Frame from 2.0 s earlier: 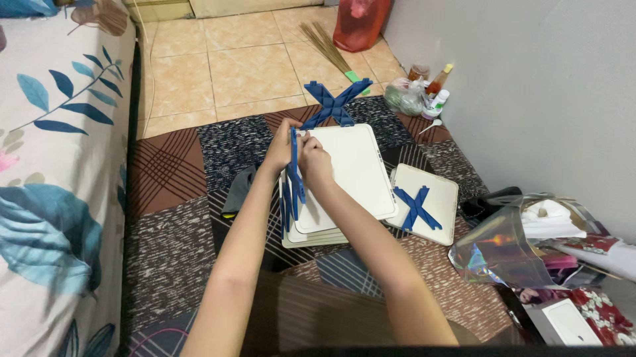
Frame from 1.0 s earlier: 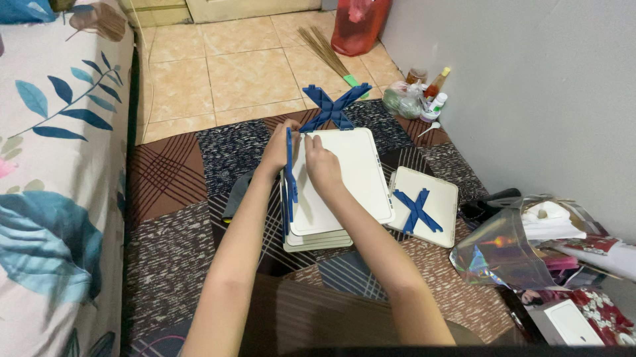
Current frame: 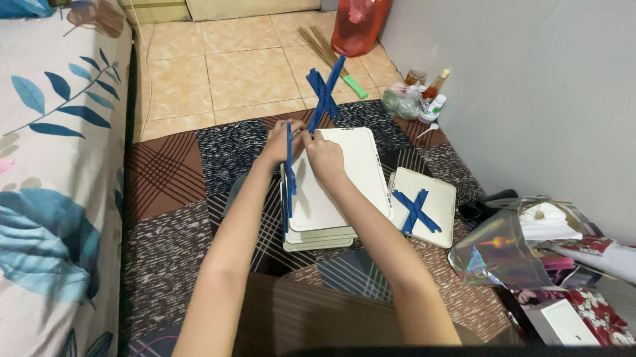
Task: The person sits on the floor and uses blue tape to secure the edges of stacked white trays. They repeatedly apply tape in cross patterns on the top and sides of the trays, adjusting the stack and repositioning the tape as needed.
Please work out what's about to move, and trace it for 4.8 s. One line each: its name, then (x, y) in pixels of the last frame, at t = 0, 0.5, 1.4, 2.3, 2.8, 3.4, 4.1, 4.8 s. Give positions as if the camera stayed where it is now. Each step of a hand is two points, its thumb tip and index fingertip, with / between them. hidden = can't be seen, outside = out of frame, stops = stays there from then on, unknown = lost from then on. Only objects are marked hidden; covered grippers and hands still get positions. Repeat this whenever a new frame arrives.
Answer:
white tiered tray rack: (336, 183) (323, 178) (323, 178) (323, 178) (323, 178) (327, 182) (346, 181) (341, 187)
blue X-shaped plastic brace: (325, 95) (279, 62) (450, 123) (422, 207) stops
blue X-shaped plastic brace: (290, 173) (290, 173) (290, 173) (290, 173) (290, 173) (290, 173) (312, 112) (311, 124)
black-handled screwdriver: (308, 139) (332, 136) (507, 163) (451, 228) (432, 184) (376, 171) (357, 220) (340, 149)
left hand: (305, 135)/(304, 130) (258, 102)/(259, 101) (416, 157)/(410, 156) (404, 216)/(397, 211) (426, 183)/(427, 163) (275, 176)/(231, 177) (303, 120)/(298, 114) (295, 142)/(290, 152)
right hand: (314, 147)/(310, 134) (332, 145)/(339, 142) (489, 162)/(488, 153) (442, 226)/(455, 222) (422, 179)/(426, 178) (363, 165)/(372, 169) (352, 225)/(360, 213) (338, 154)/(337, 141)

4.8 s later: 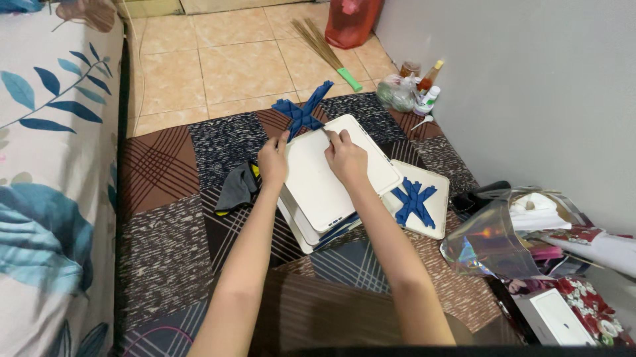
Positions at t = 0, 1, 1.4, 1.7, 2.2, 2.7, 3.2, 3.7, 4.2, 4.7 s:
black-handled screwdriver: (331, 140) (327, 138) (322, 130) (323, 131) (321, 136) (300, 148) (294, 147) (308, 149) (334, 135) (329, 134)
left hand: (287, 133)/(282, 144) (284, 132)/(282, 144) (283, 131)/(281, 142) (283, 131)/(281, 140) (281, 128)/(279, 140) (293, 157)/(275, 144) (292, 157)/(275, 143) (294, 158)/(276, 144) (310, 116)/(298, 126) (299, 117)/(296, 128)
right hand: (330, 144)/(328, 132) (326, 140)/(326, 135) (326, 139)/(324, 133) (322, 138)/(324, 134) (319, 140)/(319, 134) (300, 153)/(299, 146) (295, 152)/(295, 146) (307, 151)/(307, 145) (334, 139)/(334, 134) (331, 142)/(326, 133)

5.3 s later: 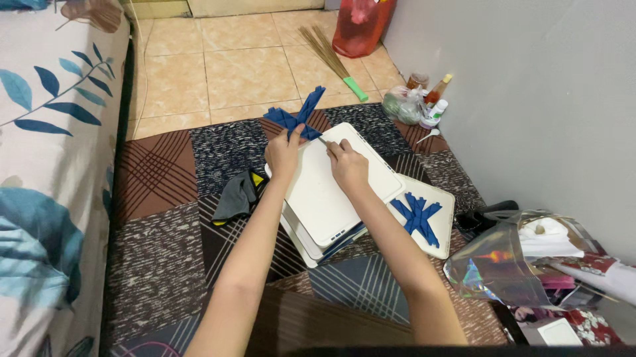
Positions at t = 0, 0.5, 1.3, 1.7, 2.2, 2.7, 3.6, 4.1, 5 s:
black-handled screwdriver: (329, 147) (332, 146) (329, 142) (332, 144) (326, 133) (328, 131) (327, 137) (329, 143) (324, 138)
left hand: (303, 125)/(296, 141) (303, 125)/(301, 136) (305, 125)/(294, 142) (307, 136)/(294, 130) (304, 146)/(293, 143) (306, 142)/(295, 143) (304, 141)/(292, 140) stops

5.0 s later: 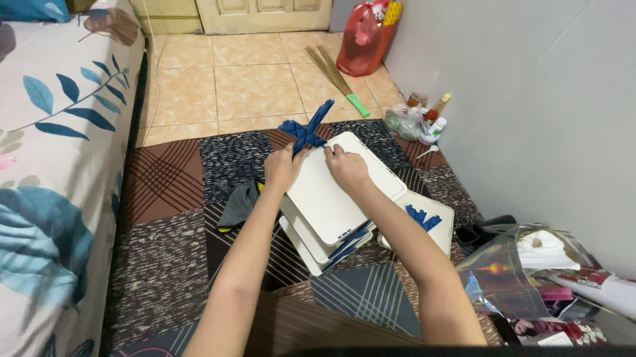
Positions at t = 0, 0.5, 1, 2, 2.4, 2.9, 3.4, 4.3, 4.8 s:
black-handled screwdriver: (330, 149) (330, 152) (330, 150) (318, 140) (322, 144) (327, 149) (323, 158) (313, 178) (306, 181)
left hand: (306, 150)/(293, 146) (306, 150)/(292, 145) (305, 149)/(291, 144) (304, 149)/(295, 153) (303, 149)/(293, 151) (305, 148)/(292, 147) (300, 149)/(291, 147) (296, 184)/(289, 167) (295, 188)/(287, 171)
right hand: (331, 159)/(331, 151) (332, 157)/(333, 152) (327, 154)/(328, 149) (328, 144)/(328, 145) (321, 137)/(320, 137) (328, 159)/(326, 150) (310, 154)/(314, 148) (312, 182)/(310, 174) (307, 188)/(305, 179)

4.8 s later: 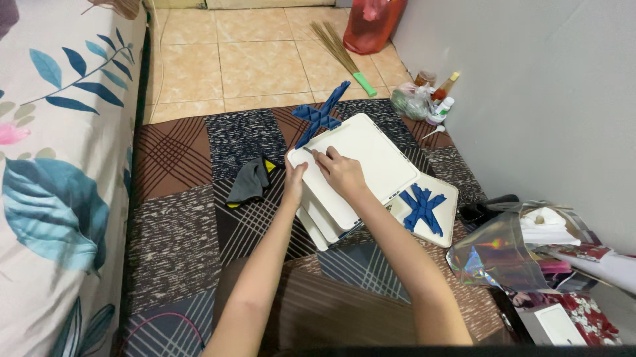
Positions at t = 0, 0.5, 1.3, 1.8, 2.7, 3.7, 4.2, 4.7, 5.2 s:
left hand: (304, 164)/(296, 147) (308, 165)/(300, 148) (307, 160)/(297, 144) (306, 161)/(296, 145) (305, 159)/(295, 144) (305, 156)/(298, 142) (305, 158)/(298, 143) (298, 145)/(296, 136) (306, 148)/(300, 140)
right hand: (317, 162)/(315, 154) (319, 155)/(316, 149) (315, 155)/(315, 152) (314, 157)/(314, 152) (312, 153)/(311, 149) (313, 149)/(313, 145) (310, 150)/(310, 146) (315, 157)/(312, 145) (309, 153)/(312, 148)

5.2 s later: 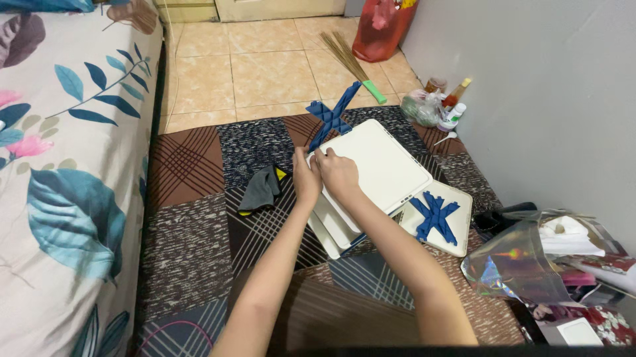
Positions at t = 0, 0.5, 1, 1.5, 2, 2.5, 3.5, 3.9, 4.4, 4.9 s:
blue X-shaped plastic brace: (331, 117) (331, 117) (331, 117) (333, 114) (324, 110) (330, 112) (398, 143) (405, 171) (488, 183) (467, 215)
black-handled screwdriver: (321, 157) (321, 153) (321, 150) (321, 146) (322, 148) (323, 149) (408, 151) (400, 175) (515, 207) (486, 241)
left hand: (313, 156)/(307, 147) (314, 154)/(308, 147) (313, 148)/(305, 145) (308, 146)/(307, 140) (306, 147)/(305, 140) (309, 144)/(308, 141) (343, 153)/(340, 148) (354, 168)/(350, 163) (432, 195)/(432, 185) (424, 227)/(424, 220)
right hand: (316, 160)/(319, 155) (315, 158)/(317, 156) (301, 151)/(301, 150) (319, 153)/(326, 150) (309, 150)/(315, 151) (321, 150)/(321, 150) (389, 161)/(402, 157) (394, 184)/(404, 181) (485, 202)/(498, 210) (462, 235)/(470, 237)

